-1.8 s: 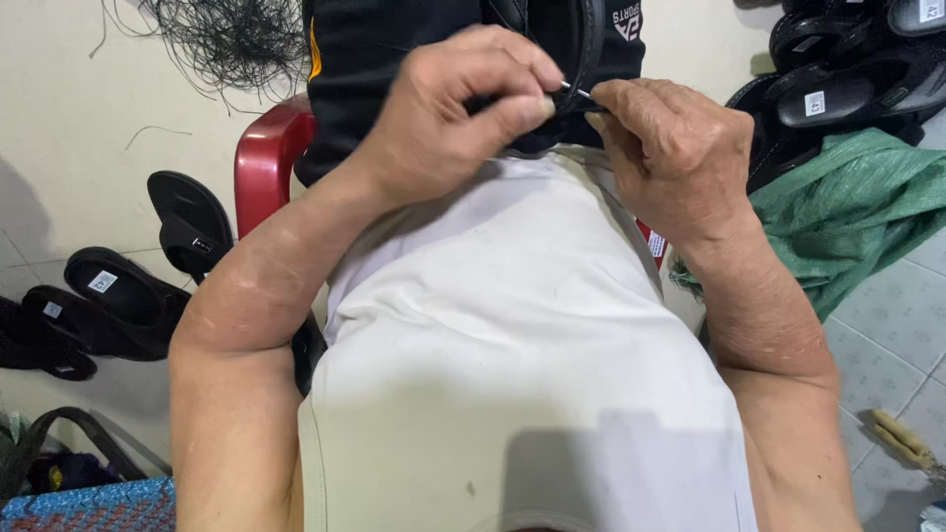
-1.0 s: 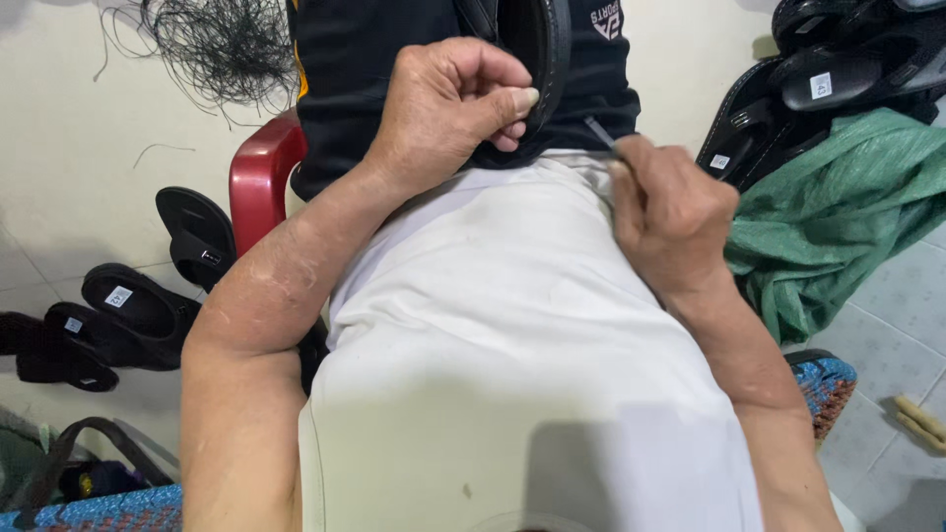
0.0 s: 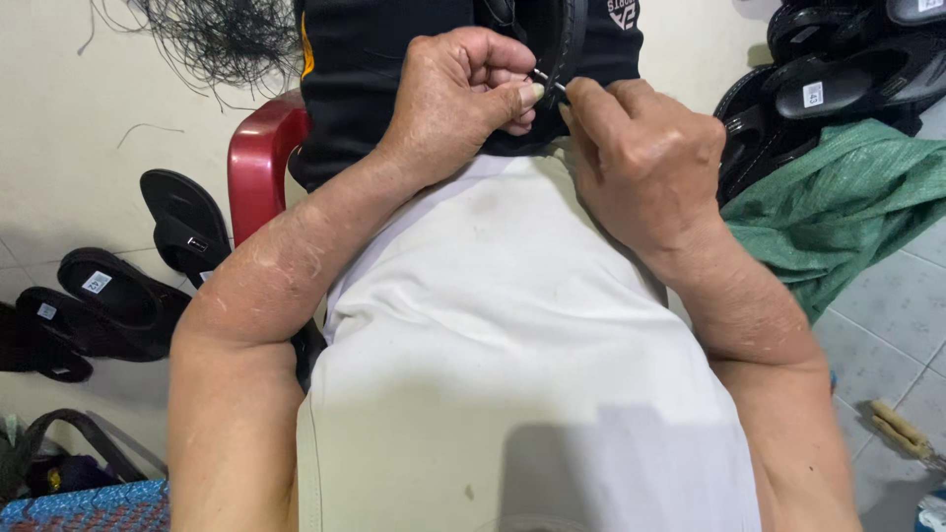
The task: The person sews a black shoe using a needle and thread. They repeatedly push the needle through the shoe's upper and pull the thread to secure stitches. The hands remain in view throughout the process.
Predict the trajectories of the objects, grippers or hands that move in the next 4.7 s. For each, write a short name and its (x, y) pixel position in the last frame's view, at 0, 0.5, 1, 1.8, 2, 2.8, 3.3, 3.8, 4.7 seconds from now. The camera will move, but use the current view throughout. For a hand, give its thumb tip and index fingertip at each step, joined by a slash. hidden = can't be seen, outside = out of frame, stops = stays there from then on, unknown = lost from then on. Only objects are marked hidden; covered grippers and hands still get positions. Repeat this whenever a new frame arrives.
stitching awl with metal needle: (562, 89) (619, 162) (640, 133) (609, 126) (734, 66) (696, 133) (684, 78) (666, 119) (577, 106)
black sandal: (542, 35) (547, 26) (549, 38) (550, 27) (550, 27) (550, 27) (550, 27) (550, 27) (553, 20)
black sewing thread: (540, 83) (585, 121) (570, 126) (550, 105) (593, 143) (526, 83) (590, 101) (614, 125) (419, 43)
left hand: (544, 89)/(535, 69) (548, 89)/(543, 73) (541, 82)/(529, 105) (546, 114)/(524, 134) (539, 87)/(526, 113) (515, 117)/(484, 29) (500, 62)/(477, 104) (574, 121)/(574, 114) (564, 110)/(549, 60)
right hand: (577, 102)/(580, 100) (628, 174)/(625, 167) (570, 123)/(572, 131) (549, 107)/(551, 102) (659, 47)/(671, 54) (637, 128)/(619, 116) (639, 86)/(621, 122) (601, 109)/(616, 144) (597, 127)/(595, 108)

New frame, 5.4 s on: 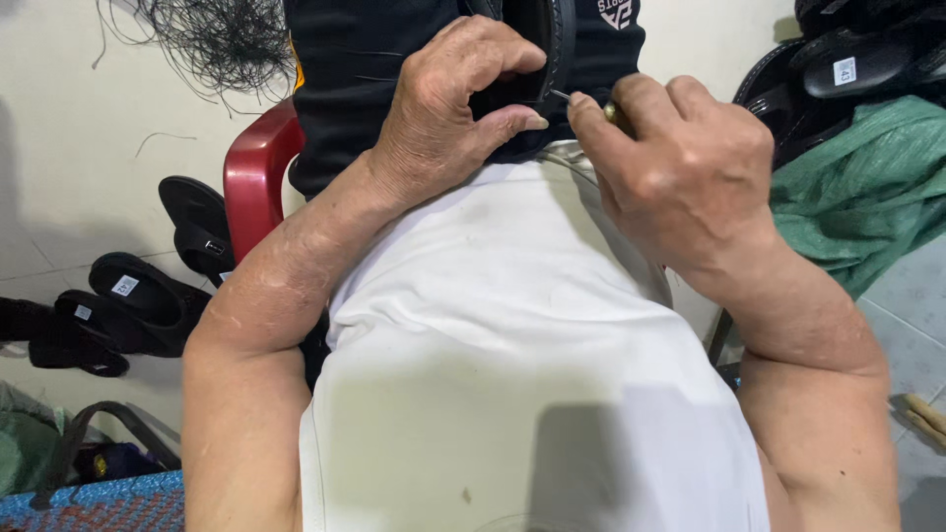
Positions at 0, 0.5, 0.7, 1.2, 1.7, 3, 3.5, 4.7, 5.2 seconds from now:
stitching awl with metal needle: (597, 108) (562, 99) (561, 94) (572, 103) (626, 164) (883, 2) (802, 90) (590, 95) (566, 99)
black sewing thread: (378, 77) (515, 114) (508, 93) (534, 100) (534, 127) (697, 29) (484, 70) (456, 87) (371, 45)
left hand: (560, 113)/(538, 65) (524, 101)/(502, 103) (504, 89)/(516, 98) (531, 109)/(524, 116) (496, 70)/(493, 46) (488, 60)/(456, 113) (468, 86)/outside outside (547, 112)/(531, 45)
right hand: (597, 103)/(578, 99) (571, 112)/(579, 93) (573, 107)/(584, 89) (582, 118)/(591, 114) (563, 152)/(602, 108) outside/(861, 2) (751, 63)/(744, 74) (608, 128)/(611, 88) (586, 118)/(583, 107)

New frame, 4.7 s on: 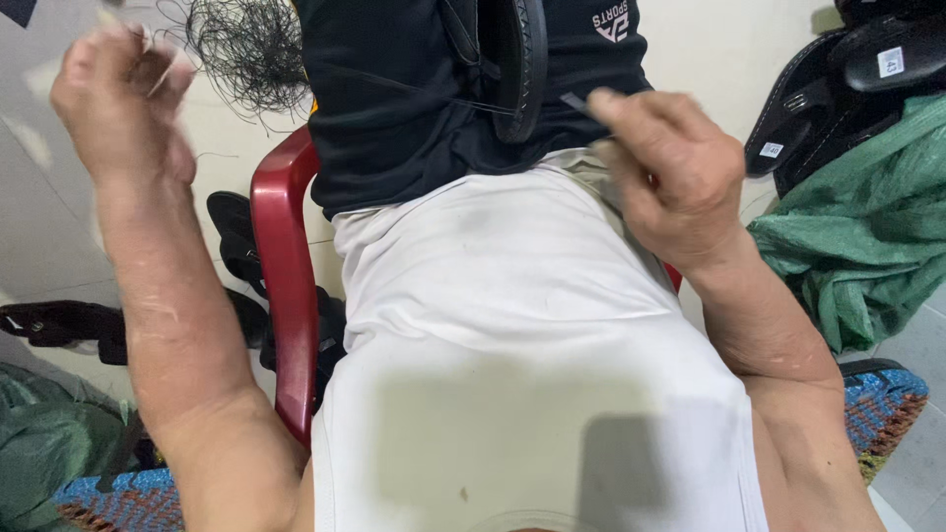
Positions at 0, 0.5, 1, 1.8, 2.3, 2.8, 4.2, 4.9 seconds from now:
stitching awl with metal needle: (582, 106) (559, 112) (591, 109) (552, 100) (557, 100) (584, 140) (588, 124) (920, 54)
black sewing thread: (466, 102) (367, 73) (367, 73) (504, 113) (501, 78) (537, 112) (498, 114) (470, 85)
left hand: (125, 26)/(130, 43) (537, 125)/(516, 64) (548, 123)/(527, 62) (511, 98)/(497, 96) (489, 61)/(500, 49) (522, 106)/(517, 91) (513, 136)/(495, 154) outside
right hand: (603, 138)/(602, 99) (581, 129)/(574, 118) (611, 99)/(582, 108) (567, 106)/(574, 98) (562, 105)/(573, 97) (597, 163)/(607, 156) (516, 119)/(518, 127) (885, 45)/(894, 45)

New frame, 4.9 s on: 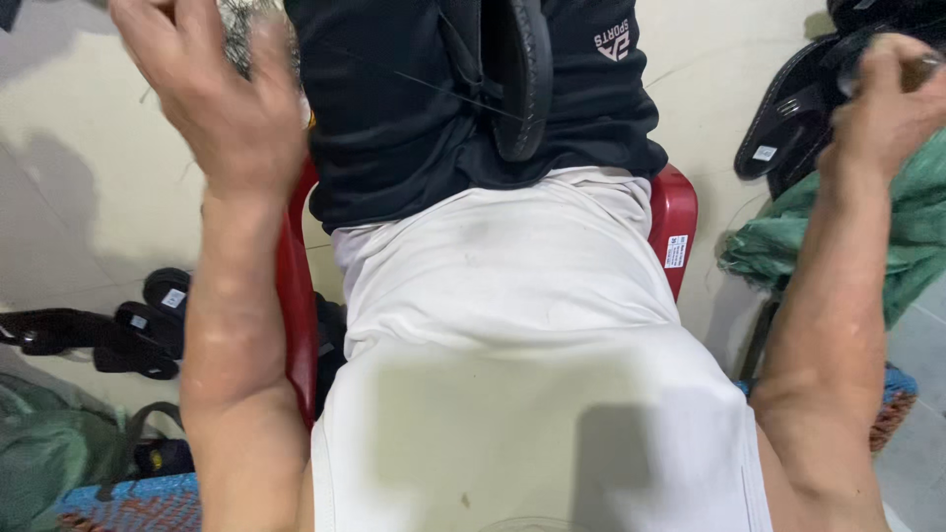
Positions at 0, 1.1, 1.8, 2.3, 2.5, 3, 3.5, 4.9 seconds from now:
stitching awl with metal needle: (909, 62) (666, 133) (557, 120) (542, 111) (535, 110) (557, 107) (593, 116) (648, 103)
black sandal: (504, 62) (504, 62) (508, 54) (506, 47) (501, 45) (503, 19) stops
black sewing thread: (466, 99) (635, 108) (353, 91) (414, 89) (438, 88) (502, 85) (549, 105) (522, 138)
left hand: (264, 20)/outside (530, 139)/(518, 145) (528, 147)/(505, 75) (536, 140)/(513, 71) (532, 142)/(511, 74) (464, 78)/(501, 66) (528, 106)/(522, 100) (508, 135)/(498, 154)
right hand: (874, 53)/(883, 53) (591, 154)/(604, 144) (583, 130)/(572, 122) (592, 130)/(547, 113) (563, 106)/(549, 117) (575, 112)/(575, 106) (604, 124)/(613, 137) (572, 143)/(551, 127)

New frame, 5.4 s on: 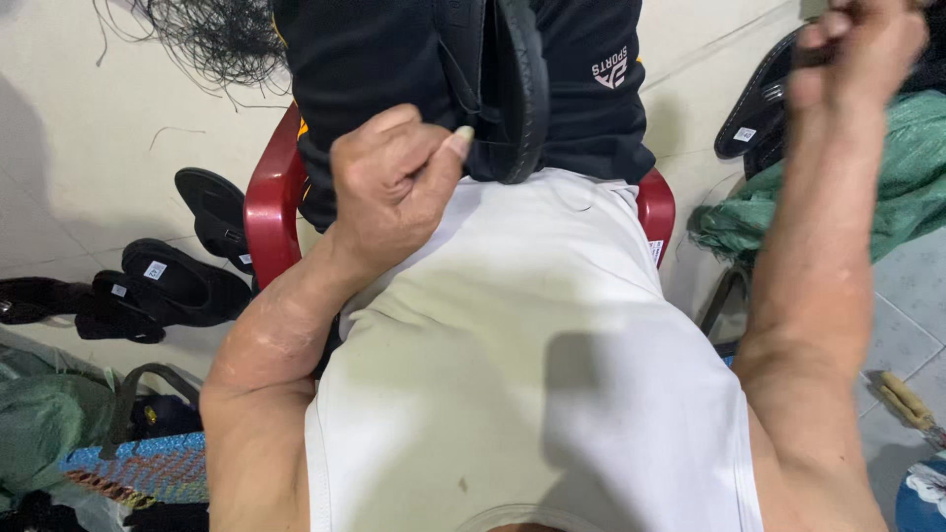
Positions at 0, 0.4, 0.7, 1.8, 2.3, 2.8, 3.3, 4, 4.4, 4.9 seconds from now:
stitching awl with metal needle: (813, 101) (886, 73) (659, 111) (579, 143) (558, 145) (595, 140) (555, 129) (556, 127) (553, 127) (653, 186)
black sandal: (500, 80) (500, 80) (500, 80) (500, 80) (507, 61) (512, 61) (502, 54) stops
black sewing thread: (695, 59) (428, 128) (507, 146) (371, 124) (367, 83) (367, 83) (367, 83) (504, 120) (527, 135) (578, 165)
left hand: (463, 128)/(425, 184) (308, 82)/(229, 11) (469, 187)/(487, 198) (138, 99)/(147, 126) (536, 163)/(512, 102) (546, 165)/(518, 99) (535, 157)/(508, 92) (469, 113)/(491, 141) (522, 144)/(519, 140) (496, 109)/(490, 89)
right hand: outside (851, 48)/(845, 66) (621, 118)/(570, 93) (603, 169)/(599, 137) (575, 162)/(573, 147) (603, 136)/(583, 139) (533, 129)/(534, 125) (563, 131)/(573, 124) (557, 134)/(569, 125) (594, 206)/(621, 154)

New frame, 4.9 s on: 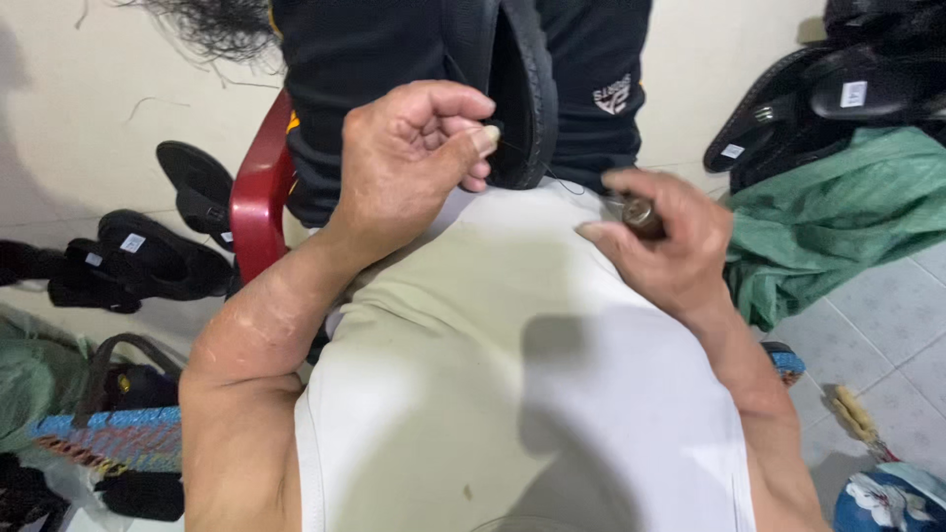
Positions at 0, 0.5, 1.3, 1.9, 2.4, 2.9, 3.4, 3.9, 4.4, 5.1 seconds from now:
stitching awl with metal needle: (640, 214) (672, 189) (903, 19) (716, 130) (675, 85) (673, 166) (553, 152) (601, 151) (532, 140) (551, 139)
black sewing thread: (569, 188) (566, 182) (673, 82) (497, 145) (578, 116) (600, 144) (433, 140) (433, 140) (471, 140) (516, 139)
left hand: (493, 131)/(487, 110) (511, 144)/(509, 152) (504, 154)/(487, 185) (502, 187)/(459, 111) (468, 132)/(474, 163) (548, 180)/(553, 172) (270, 104)/(208, 80) (540, 173)/(518, 94) (518, 168)/(503, 104) (511, 139)/(508, 132)
right hand: (582, 228)/(612, 179) (607, 214)/(604, 198) outside/(845, 34) (655, 134)/(645, 135) (639, 98)/(615, 142) (592, 166)/(618, 194) (570, 170)/(570, 151) (599, 149)/(580, 143) (547, 142)/(545, 138) (559, 147)/(567, 143)

